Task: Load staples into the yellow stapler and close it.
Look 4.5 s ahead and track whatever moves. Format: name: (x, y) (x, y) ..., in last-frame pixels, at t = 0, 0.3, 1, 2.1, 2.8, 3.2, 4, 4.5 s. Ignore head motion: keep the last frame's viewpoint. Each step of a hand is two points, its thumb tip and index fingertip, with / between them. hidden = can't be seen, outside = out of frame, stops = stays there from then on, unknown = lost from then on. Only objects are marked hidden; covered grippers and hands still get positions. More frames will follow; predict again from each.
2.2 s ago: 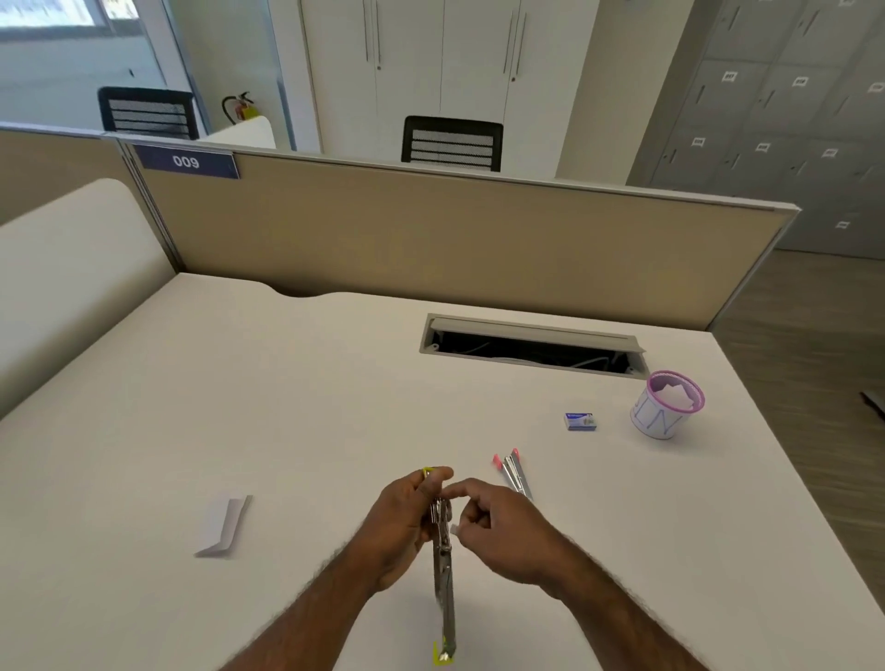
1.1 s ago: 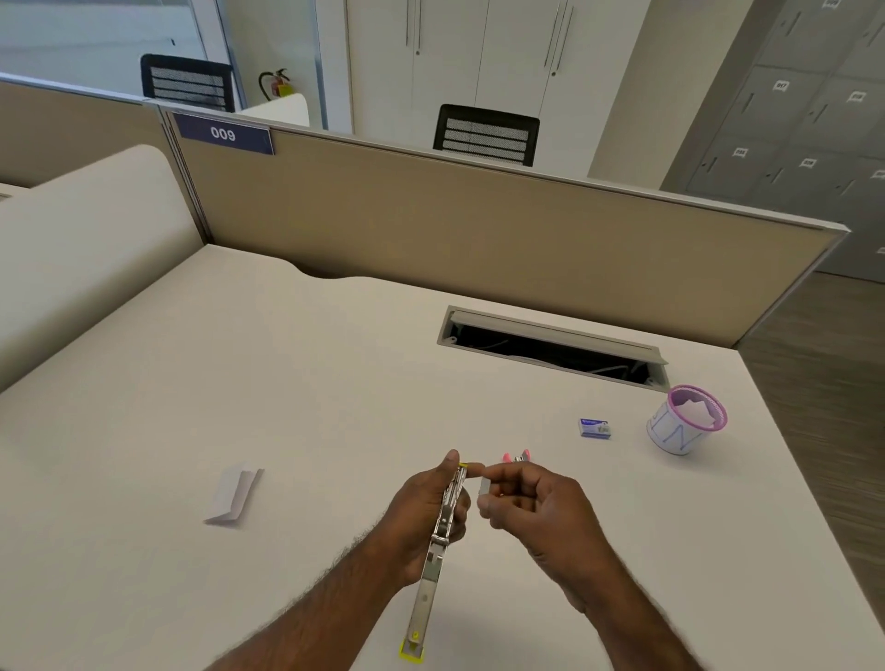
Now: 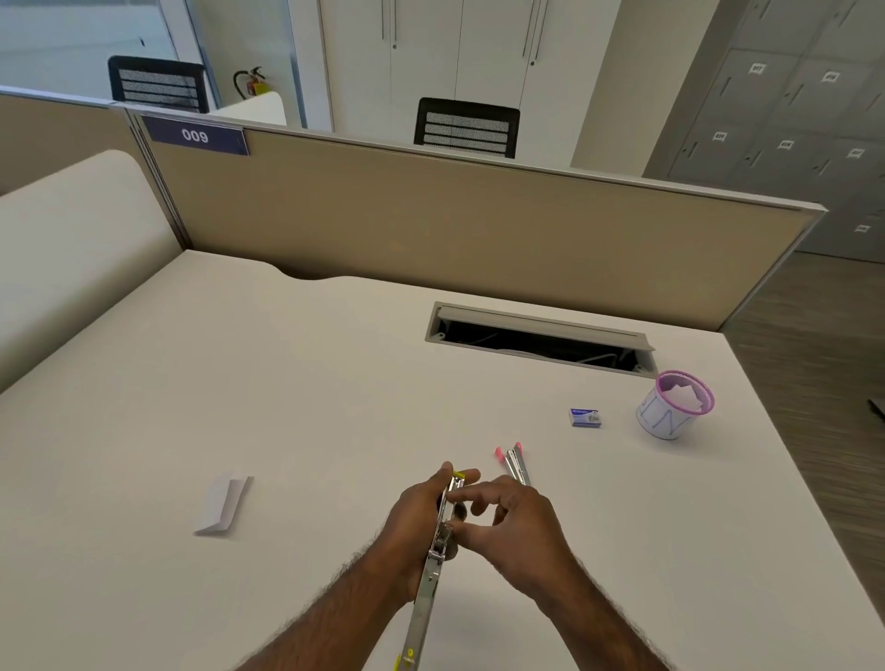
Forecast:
right hand: (441, 522)/(442, 491) (442, 518)/(443, 490) (446, 518)/(444, 491) (457, 527)/(451, 497) (456, 523)/(454, 500) (455, 524)/(452, 494) (454, 521)/(451, 491) (445, 509)/(455, 505)

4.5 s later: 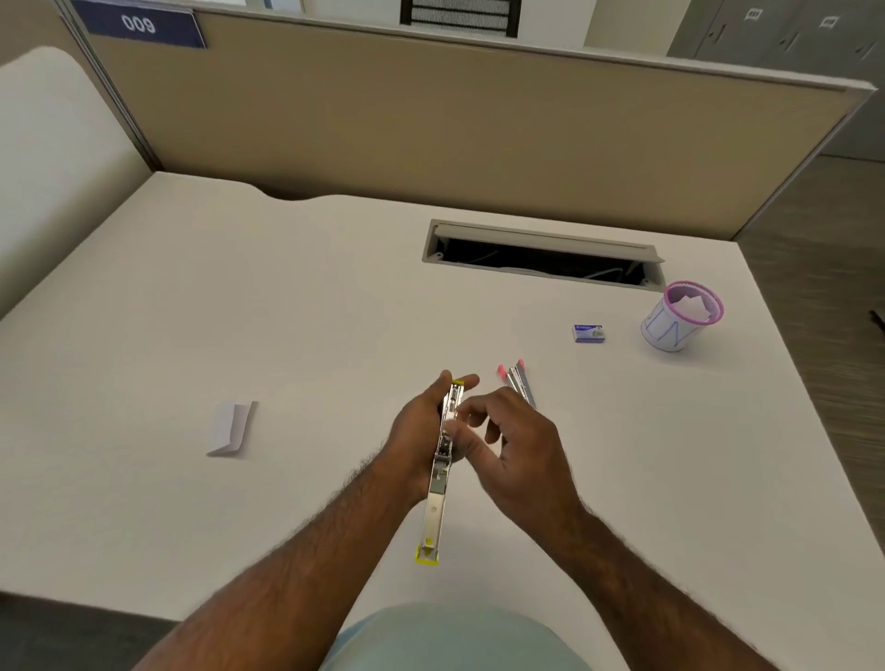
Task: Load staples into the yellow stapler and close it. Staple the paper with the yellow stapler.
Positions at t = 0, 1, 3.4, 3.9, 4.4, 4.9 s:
yellow stapler: (441, 468) (449, 470) (493, 418) (507, 428) (500, 418) (494, 423)
small folded white paper: (224, 429) (224, 429) (224, 429) (224, 429) (228, 418) (231, 410)
right hand: (448, 421)/(458, 417) (437, 439)/(468, 395) (520, 365)/(480, 387) (527, 373)/(494, 401) (519, 363)/(478, 396) (499, 370)/(471, 405)

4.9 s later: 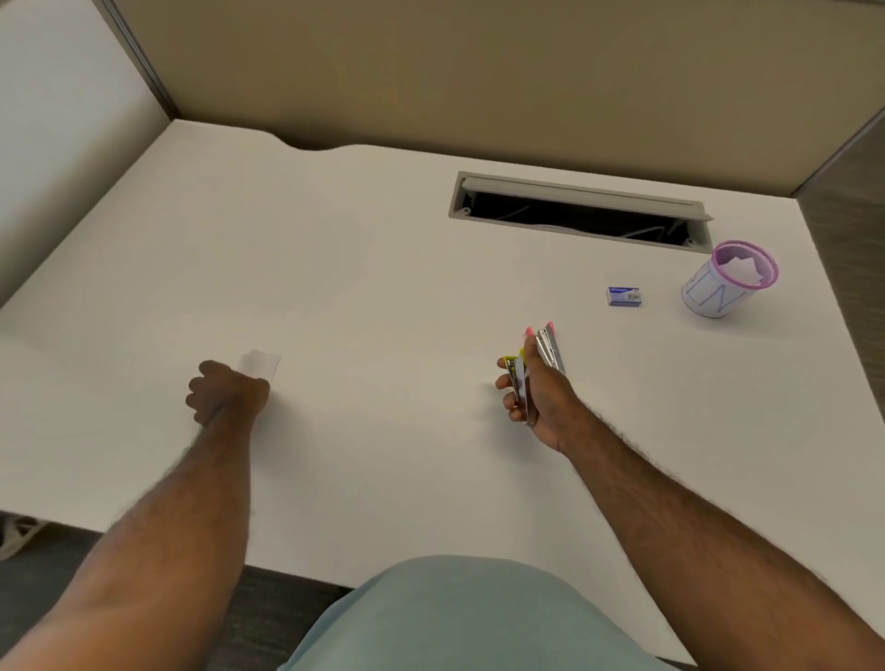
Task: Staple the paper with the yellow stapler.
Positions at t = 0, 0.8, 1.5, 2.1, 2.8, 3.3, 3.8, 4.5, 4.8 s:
yellow stapler: (521, 386) (519, 396) (520, 396) (480, 370) (497, 367) (496, 369) (494, 370) (506, 367) (496, 366)
small folded white paper: (257, 365) (262, 370) (265, 363) (425, 360) (462, 371) (459, 370) (464, 380) (455, 373) (438, 368)
left hand: (251, 392)/(216, 381) (259, 388)/(248, 377) (252, 371)/(247, 354) (419, 370)/(413, 376) (455, 382)/(451, 388) (452, 380)/(449, 384) (458, 388)/(454, 389) (447, 384)/(444, 389) (432, 379)/(428, 382)
right hand: (529, 332)/(497, 368) (527, 347)/(499, 379) (523, 348)/(498, 376) (464, 378)/(468, 374) (471, 381)/(476, 365) (467, 384)/(471, 363) (465, 383)/(469, 368) (481, 372)/(489, 363) (478, 365)/(503, 367)

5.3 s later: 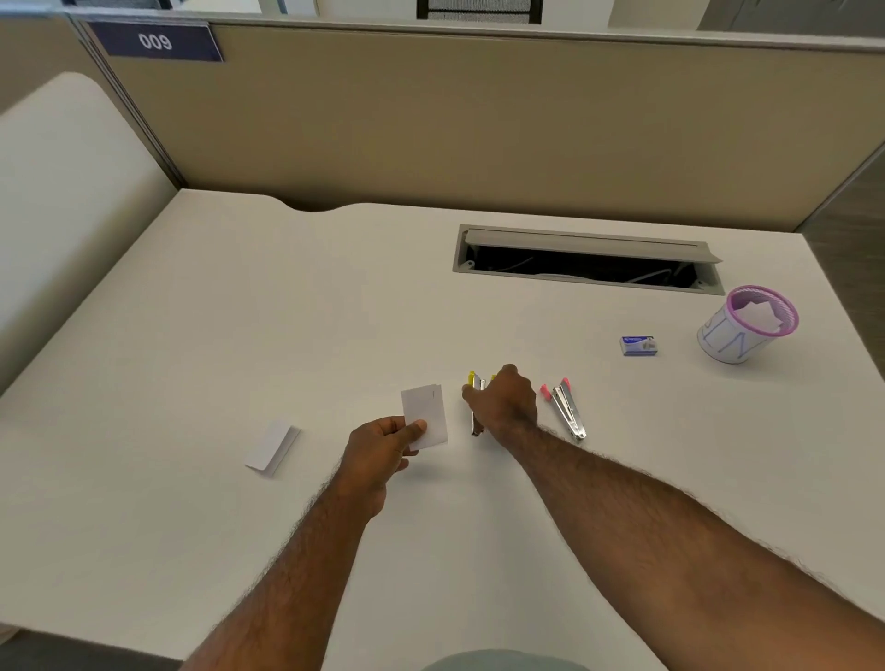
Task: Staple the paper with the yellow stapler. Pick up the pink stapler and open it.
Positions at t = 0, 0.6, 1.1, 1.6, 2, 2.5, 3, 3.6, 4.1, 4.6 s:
pink stapler: (566, 410) (566, 410) (566, 410) (566, 410) (566, 410) (566, 410) (566, 410) (566, 410) (566, 410) (563, 389)
small folded white paper: (425, 415) (427, 398) (450, 412) (489, 415) (522, 406) (750, 314) (759, 308) (748, 310) (759, 316) (759, 316)
left hand: (421, 422)/(419, 425) (425, 405)/(424, 407) (468, 413)/(465, 429) (475, 415)/(484, 435) (496, 402)/(494, 415) (433, 376)/(411, 352) (432, 377)/(415, 355) (435, 381)/(415, 355) (439, 395)/(420, 366) (440, 407)/(424, 373)
right hand: (468, 387)/(495, 385) (468, 355)/(486, 376) (474, 403)/(470, 413) (495, 401)/(498, 402) (528, 399)/(528, 407) (777, 319)/(770, 307) (782, 307)/(769, 305) (772, 304)/(790, 306) (588, 367)/(600, 361) (553, 400)/(566, 383)

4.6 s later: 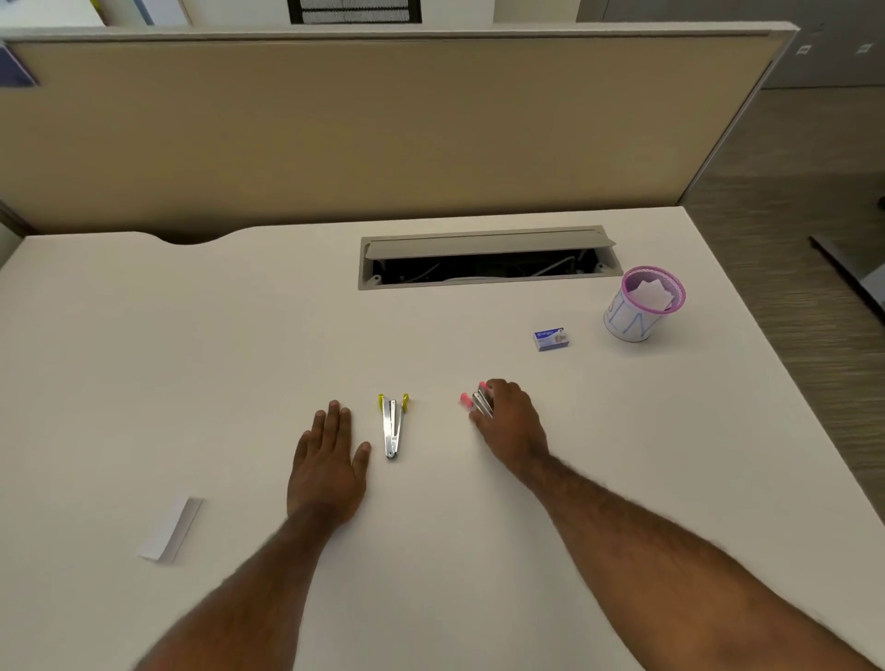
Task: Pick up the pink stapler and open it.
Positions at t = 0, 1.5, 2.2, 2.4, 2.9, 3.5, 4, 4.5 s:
pink stapler: (480, 401) hidden (407, 540) (417, 532) (426, 613) (413, 607) (407, 568) (405, 541)
left hand: (358, 444)/(337, 408) (422, 463)/(466, 476) (341, 470)/(387, 471) (356, 487)/(389, 493) (420, 528)/(458, 540) (406, 500)/(439, 504) (407, 472)/(428, 479) (394, 455)/(418, 462)
right hand: (474, 413)/(486, 391) (446, 455)/(452, 489) (466, 467)/(461, 479) (494, 452)/(472, 460) (457, 467)/(427, 492) (414, 509)/(405, 484) (401, 500)/(407, 507) (398, 489)/(385, 457)

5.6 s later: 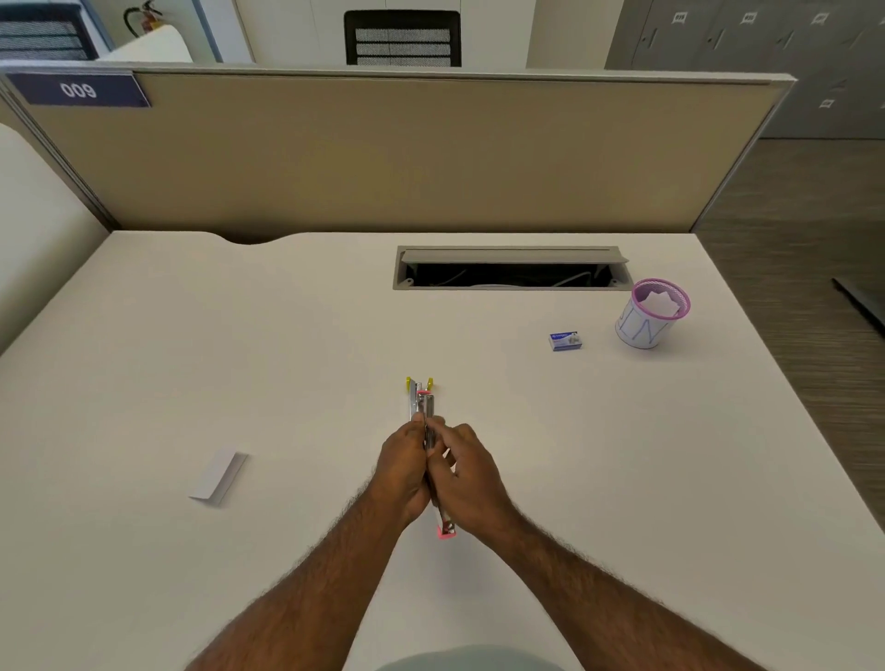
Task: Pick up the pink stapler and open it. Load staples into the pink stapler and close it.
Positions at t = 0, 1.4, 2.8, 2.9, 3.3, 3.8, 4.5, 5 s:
pink stapler: (434, 463) (447, 451) (481, 433) (485, 433) (489, 440) (496, 457) stops
left hand: (424, 420)/(447, 421) (438, 449)/(463, 459) (476, 424)/(485, 431) (484, 428)/(487, 427) (479, 439)/(480, 429) (457, 466)/(462, 455) (465, 460)/(465, 434) (366, 402)/(361, 390)
right hand: (434, 446)/(421, 413) (467, 445)/(456, 450) (513, 384)/(505, 407) (502, 407)/(504, 416) (510, 419)/(507, 422) (541, 449)/(539, 448) (556, 423)/(568, 435) (559, 406)/(569, 409)

